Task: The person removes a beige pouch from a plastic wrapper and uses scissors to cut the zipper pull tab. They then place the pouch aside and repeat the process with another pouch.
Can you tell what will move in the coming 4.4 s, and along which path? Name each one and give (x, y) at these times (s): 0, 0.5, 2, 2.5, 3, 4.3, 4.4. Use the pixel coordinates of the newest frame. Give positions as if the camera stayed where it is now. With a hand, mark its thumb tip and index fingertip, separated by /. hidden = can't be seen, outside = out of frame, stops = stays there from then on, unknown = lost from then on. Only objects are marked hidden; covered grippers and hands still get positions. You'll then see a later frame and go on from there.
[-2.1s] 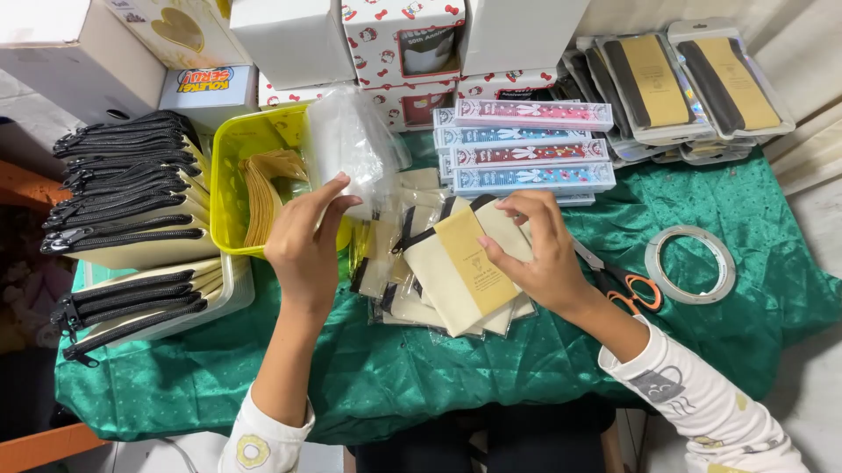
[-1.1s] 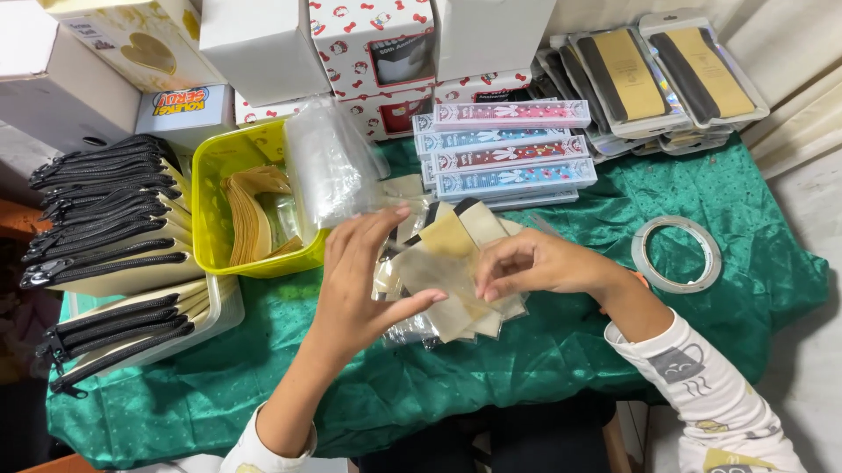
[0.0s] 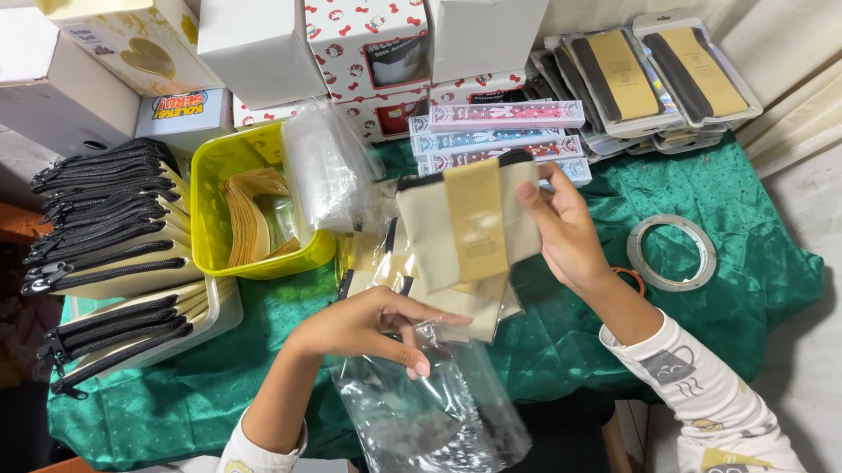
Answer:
beige zipper pouch with brown paper band: (472, 221) (491, 225) (477, 268) (480, 291) (461, 330) (473, 246) (474, 248)
clear plastic wrapper: (428, 405) (458, 354) (400, 330) (410, 348) (419, 366) (425, 255) (426, 257)
left hand: (428, 379)/(460, 329) (455, 331)/(469, 274) (407, 258)/(398, 246) (407, 263)/(407, 255) (433, 289)/(433, 279) (401, 231)/(430, 222) (370, 247)/(396, 238)
right hand: (522, 184)/(519, 181) (505, 221)/(505, 195) (486, 260)/(474, 239) (487, 280)/(483, 274) (458, 318)/(452, 312) (483, 234)/(474, 211) (482, 236)/(473, 214)

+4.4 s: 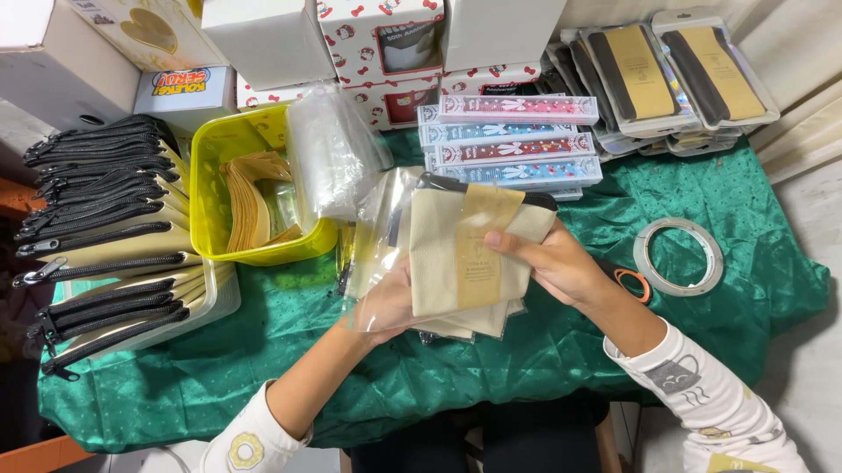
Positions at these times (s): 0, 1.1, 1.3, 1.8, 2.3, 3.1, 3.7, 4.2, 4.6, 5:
beige zipper pouch with brown paper band: (478, 247) (452, 260) (450, 261) (447, 254) (434, 256) (431, 276) (452, 314) (450, 323) (450, 274) (465, 277)
clear plastic wrapper: (428, 254) (418, 281) (419, 282) (418, 279) (409, 283) (431, 276) (452, 314) (450, 321) (450, 271) (465, 275)
left hand: (370, 240)/(397, 232) (369, 253)/(401, 249) (371, 253)/(404, 251) (368, 253)/(403, 253) (378, 224)/(429, 226) (357, 216)/(426, 212) (439, 261)/(459, 239) (454, 282)/(464, 243) (391, 250)/(393, 220) (414, 305)/(451, 312)
right hand: (487, 236)/(478, 212) (503, 236)/(482, 211) (489, 241)/(489, 224) (482, 245)/(489, 227) (490, 243)/(495, 236) (521, 211)/(534, 206) (479, 291)/(466, 247) (477, 289)/(450, 250) (494, 257)/(514, 209) (519, 267)/(512, 275)

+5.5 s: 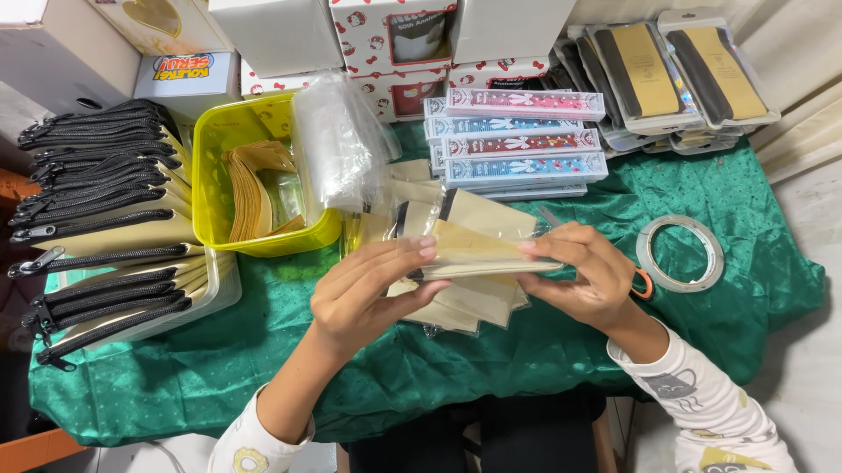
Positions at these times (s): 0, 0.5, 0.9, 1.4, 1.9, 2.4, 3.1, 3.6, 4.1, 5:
beige zipper pouch with brown paper band: (484, 265) (478, 266) (481, 288) (489, 248) (451, 263) (451, 267) (442, 239) stops
clear plastic wrapper: (484, 261) (478, 261) (481, 286) (489, 248) (451, 263) (451, 267) (442, 239) stops
plain beige pouch with black zipper: (113, 259) (113, 259) (113, 259) (113, 259) (113, 259) (113, 259) (113, 259) (113, 259) (231, 279) (428, 313)
left hand: (443, 275)/(435, 254) (438, 272)/(415, 271) (457, 304)/(448, 286) (435, 266)/(404, 239) (489, 299)/(475, 231) (489, 312)/(475, 239) (27, 312)/outside (55, 293)/(22, 260) (145, 291)/(155, 269) (412, 250)/(424, 255)
right hand: (513, 263)/(527, 244) (515, 263)/(523, 251) (510, 306)/(504, 287) (513, 264)/(551, 272) (488, 234)/(513, 215) (484, 245)/(495, 235) (488, 252)/(492, 250) (494, 255)/(497, 258) (504, 263)/(500, 273) (456, 278)/(449, 241)

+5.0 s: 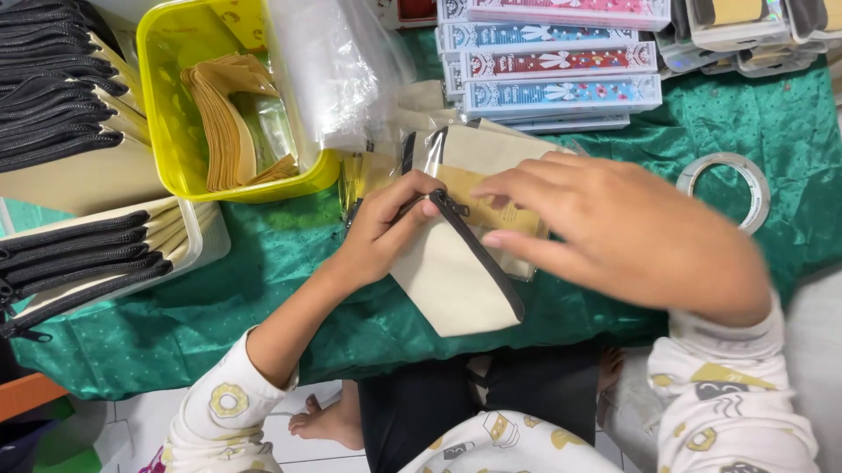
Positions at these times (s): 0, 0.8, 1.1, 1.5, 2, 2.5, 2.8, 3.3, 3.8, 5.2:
plain beige pouch with black zipper: (450, 273) (455, 279) (428, 267) (483, 246) (476, 250) (452, 252) (472, 236) (475, 233) (427, 306) (480, 291)
orange and black scissors: (646, 215) (646, 215) (646, 215) (646, 215) (646, 215) (646, 215) (646, 215) (646, 215) (646, 215) (490, 231)
left hand: (434, 204)/(446, 206) (424, 215)/(435, 218) (379, 185)/(395, 187) (394, 213)/(412, 202) (398, 260)/(411, 193) (387, 226)/(400, 194) (401, 206)/(393, 190) (403, 204)/(386, 207) (425, 199)/(428, 198) (419, 209)/(424, 207)
right hand: (492, 242)/(480, 193) (488, 216)/(481, 227) (508, 259)/(494, 259) (656, 240)/(590, 221) (584, 305)/(543, 255) (525, 287)/(535, 270) (556, 267)/(562, 248) (562, 273)/(574, 261) (658, 263)/(664, 212) (494, 236)/(487, 252)

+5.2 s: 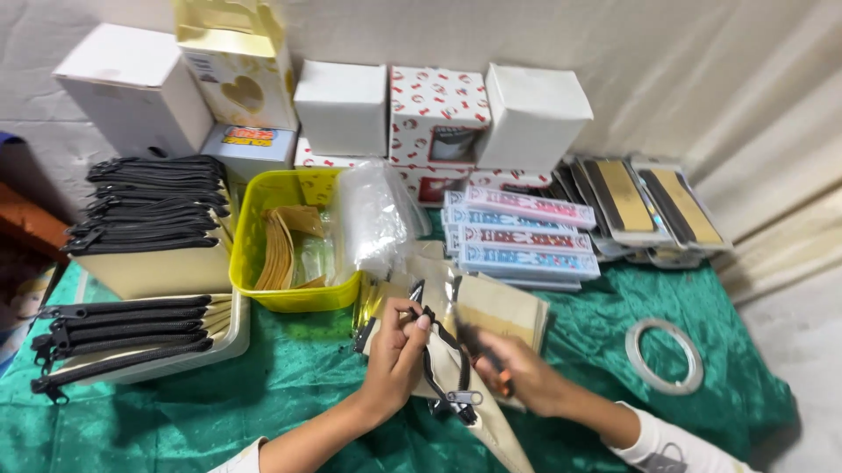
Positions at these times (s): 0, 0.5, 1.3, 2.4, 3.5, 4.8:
plain beige pouch with black zipper: (467, 401) (454, 394) (441, 393) (444, 398) stops
orange and black scissors: (476, 348) (453, 331) (443, 319) stops
right hand: (479, 353)/(473, 370) (478, 386)/(486, 364) (467, 385)/(485, 360) (467, 388)/(488, 363) (471, 395)/(487, 363) (468, 389)/(497, 367)

